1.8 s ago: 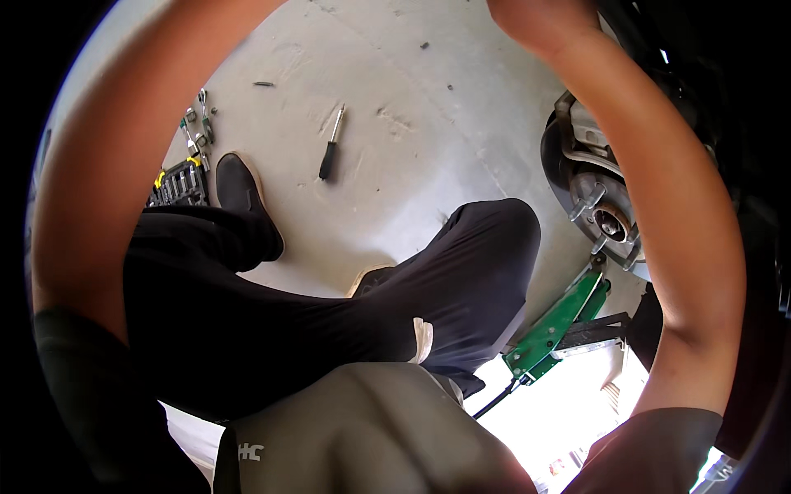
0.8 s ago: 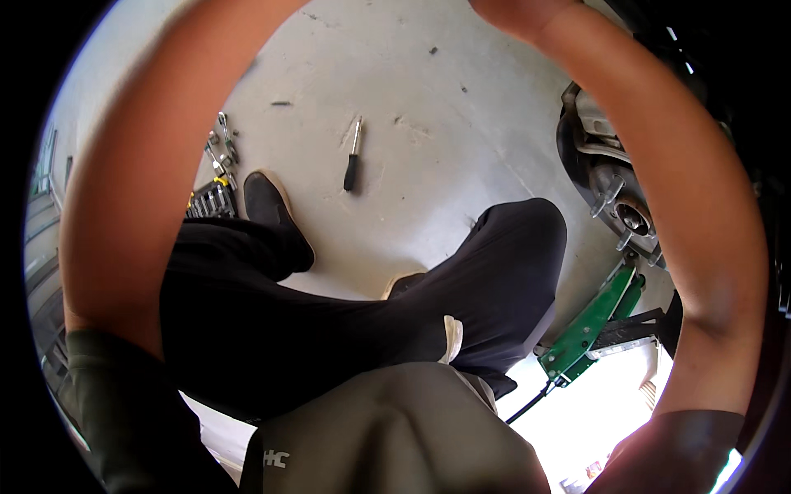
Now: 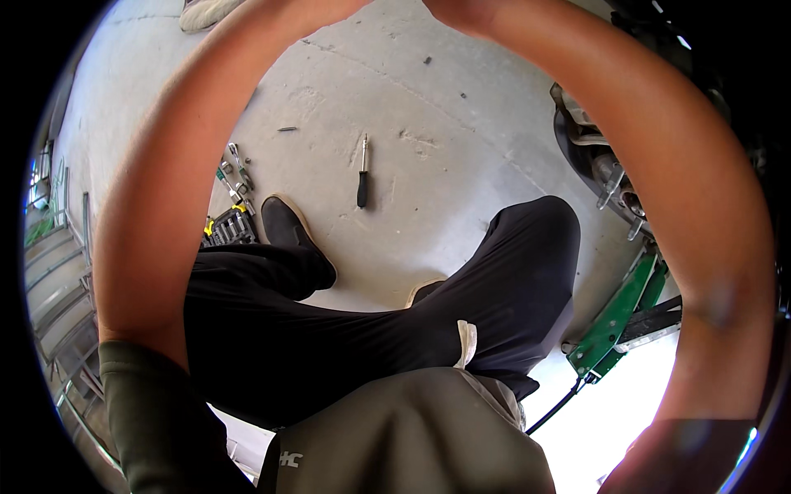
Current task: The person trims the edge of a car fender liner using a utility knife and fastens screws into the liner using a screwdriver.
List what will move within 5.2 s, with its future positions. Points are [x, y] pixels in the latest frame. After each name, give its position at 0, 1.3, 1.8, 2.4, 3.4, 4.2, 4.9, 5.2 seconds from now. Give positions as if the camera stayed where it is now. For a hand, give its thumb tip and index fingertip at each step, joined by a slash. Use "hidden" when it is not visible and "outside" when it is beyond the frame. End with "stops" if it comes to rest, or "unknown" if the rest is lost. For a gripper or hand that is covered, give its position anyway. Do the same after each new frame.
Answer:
red and black utility knife: hidden hidden hidden [467, 11] [453, 12] [452, 1] stops
right hand: outside outside outside outside [398, 30]/outside [394, 19]/[404, 8] [398, 12]/outside [399, 12]/outside

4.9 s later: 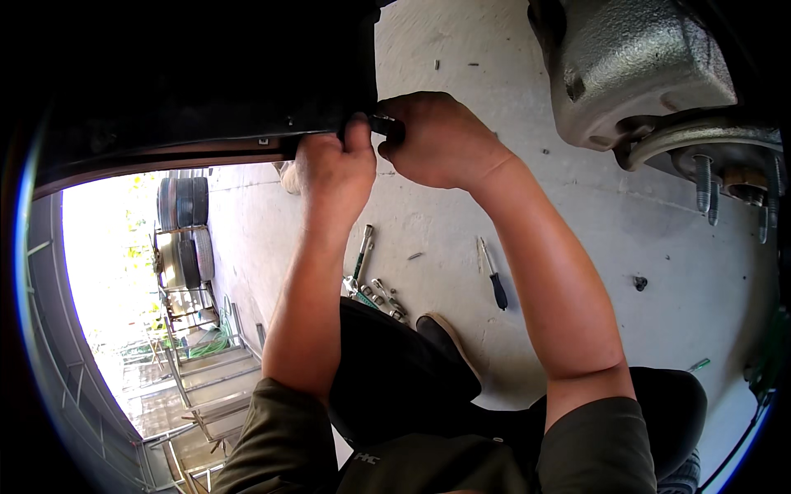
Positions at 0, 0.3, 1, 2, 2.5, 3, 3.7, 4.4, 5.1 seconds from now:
red and black utility knife: [391, 127] [390, 126] [387, 121] [532, 214] stops
black plastic fender liner: [253, 67] [253, 67] [252, 67] [249, 75] [257, 79] [261, 84] [253, 95] [247, 87] [236, 86]
left hand: [357, 115]/[355, 128] [356, 114]/[354, 129] [360, 117]/[353, 119] [333, 153]/[331, 158] [330, 156]/[327, 157] [335, 154]/[330, 146] [330, 175]/[325, 165] [300, 145]/[306, 130] [296, 154]/[303, 146]
right hand: [398, 142]/[384, 124] [399, 141]/[383, 128] [405, 141]/[392, 133] [370, 86]/[382, 113] [381, 74]/[363, 90] [381, 57]/[351, 64] [358, 63]/[339, 75] [350, 69]/[363, 54] [326, 116]/[355, 67]

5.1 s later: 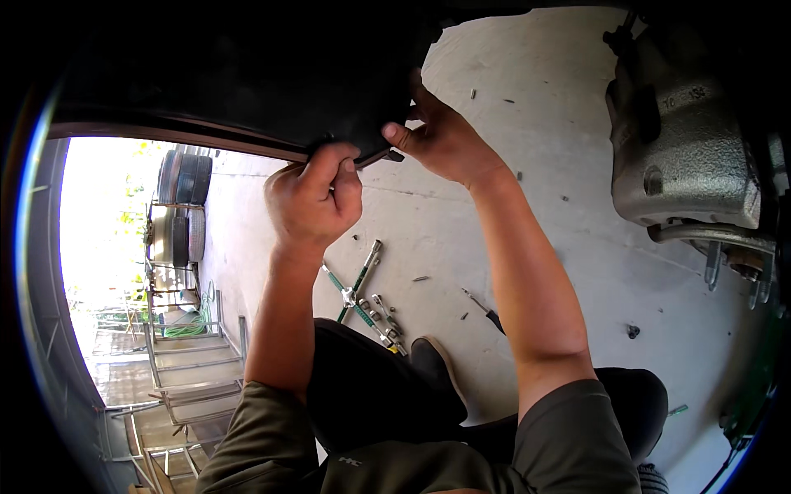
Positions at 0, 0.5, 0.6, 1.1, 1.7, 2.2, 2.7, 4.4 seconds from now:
black plastic fender liner: [290, 74] [282, 67] [279, 64] [268, 31] [272, 34] [245, 34] [249, 34] [290, 26]
left hand: [343, 162]/[353, 156] [334, 183]/[353, 183] [335, 191]/[352, 193] [251, 147]/[275, 109] [268, 148]/[277, 118] [291, 156]/[308, 110] [295, 154]/[304, 115] [292, 163]/[286, 108]
right hand: [378, 129]/[409, 84] [358, 127]/[405, 80] [348, 130]/[401, 73] [347, 132]/[399, 67] [340, 130]/[395, 70] [341, 133]/[400, 69] [342, 130]/[392, 71] [350, 142]/[396, 78]

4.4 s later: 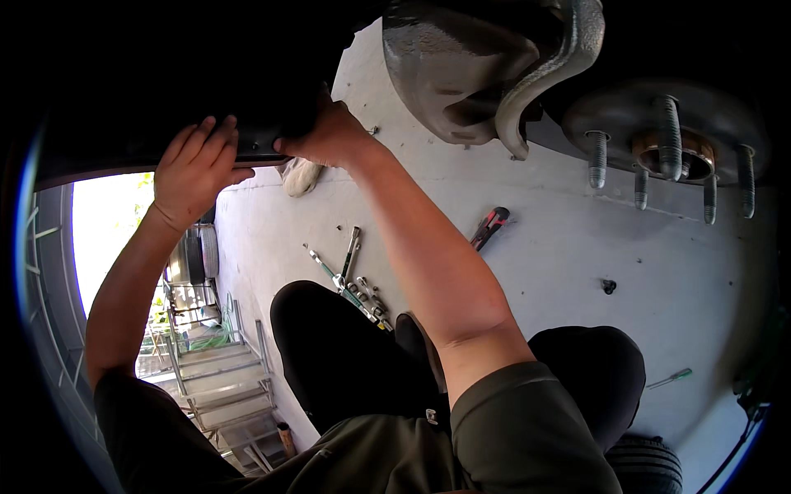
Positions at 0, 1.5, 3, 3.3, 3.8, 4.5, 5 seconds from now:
red and black utility knife: [488, 230] [488, 230] [488, 230] [488, 230] [486, 232] [371, 194] [333, 173]
black-handled screwdriver: hidden [461, 272] [451, 291] stops
black plastic fender liner: [222, 74] hidden [288, 105] [260, 112] [263, 118] [266, 118] [256, 111]
right hand: [285, 146]/[318, 87] [467, 283]/[469, 278] [338, 106]/[330, 114] [351, 97]/[340, 103] [474, 250]/[465, 239] [340, 147]/[352, 166] [294, 131]/[300, 154]

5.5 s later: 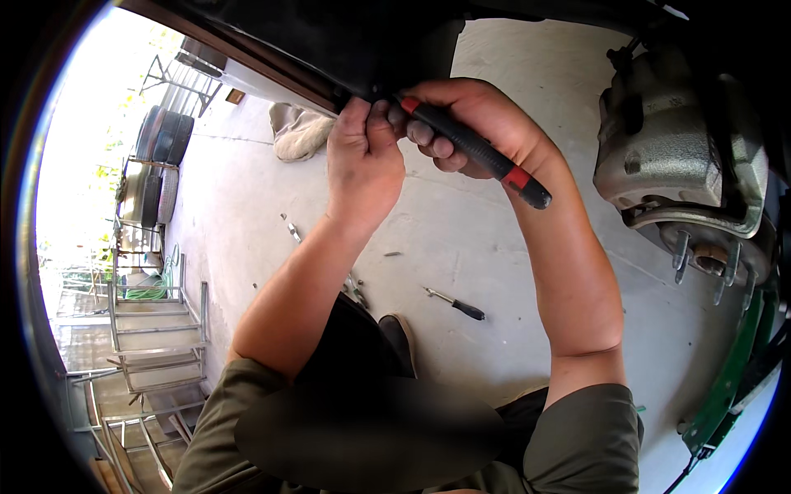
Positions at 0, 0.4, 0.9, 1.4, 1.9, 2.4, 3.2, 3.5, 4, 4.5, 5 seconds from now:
red and black utility knife: [473, 148] [476, 127] [464, 111] [431, 117] [393, 119] [388, 144] [436, 165] [433, 179] [443, 155] [401, 104] [375, 90]
black plastic fender liner: [358, 40] [355, 37] [350, 39] [349, 42] [354, 43] [356, 43] [365, 51] [359, 56] [359, 51] [350, 44] [350, 38]
left hand: [382, 107]/[399, 107] [376, 111]/[398, 102] [377, 113]/[395, 110] [380, 114]/[395, 119] [386, 120]/[396, 116] [414, 127]/[406, 116] [380, 110]/[398, 120] [383, 110]/[396, 121] [367, 108]/[376, 86] [354, 96]/[368, 88] [351, 90]/[366, 86]
right hand: [408, 91]/[400, 116] [403, 88]/[395, 119] [401, 87]/[392, 114] [394, 86]/[393, 115] [387, 85]/[386, 114] [392, 96]/[389, 119] [413, 90]/[398, 120] [413, 106]/[405, 136] [401, 92]/[406, 114] [395, 91]/[409, 108] [395, 90]/[408, 107]

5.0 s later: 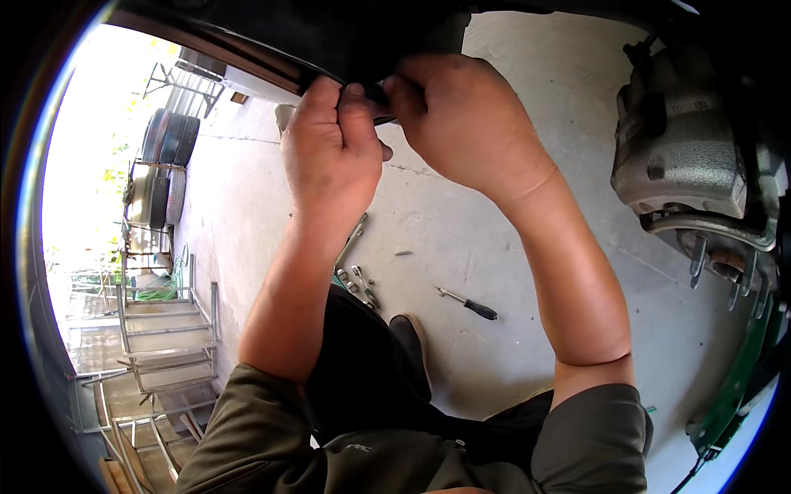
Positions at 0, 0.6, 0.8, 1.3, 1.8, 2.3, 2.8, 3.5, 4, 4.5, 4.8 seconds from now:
red and black utility knife: [381, 94] hidden hidden hidden hidden [484, 93] [484, 164] [490, 163] [497, 172] [496, 171] [519, 195]
black plastic fender liner: [352, 33] [349, 35] [349, 36] [351, 40] [351, 41] [355, 37] [355, 35] [351, 26] [353, 25] [357, 29] [376, 62]
left hand: [355, 89]/[371, 84] [355, 92]/[373, 98] [357, 91]/[374, 97] [357, 89]/[374, 94] [357, 84]/[375, 99] [359, 81]/[376, 98] [369, 107]/[390, 99] [375, 100]/[386, 84] [381, 85]/[392, 76] [413, 123]/[413, 116] [435, 198]/[422, 198]
right hand: [402, 87]/[417, 106] [400, 84]/[415, 98] [398, 84]/[415, 97] [396, 82]/[415, 90] [394, 82]/[412, 84] [410, 88]/[414, 87] [417, 81]/[428, 96] [424, 80]/[428, 98] [449, 97]/[431, 106] [452, 97]/[437, 113] [479, 147]/[477, 160]

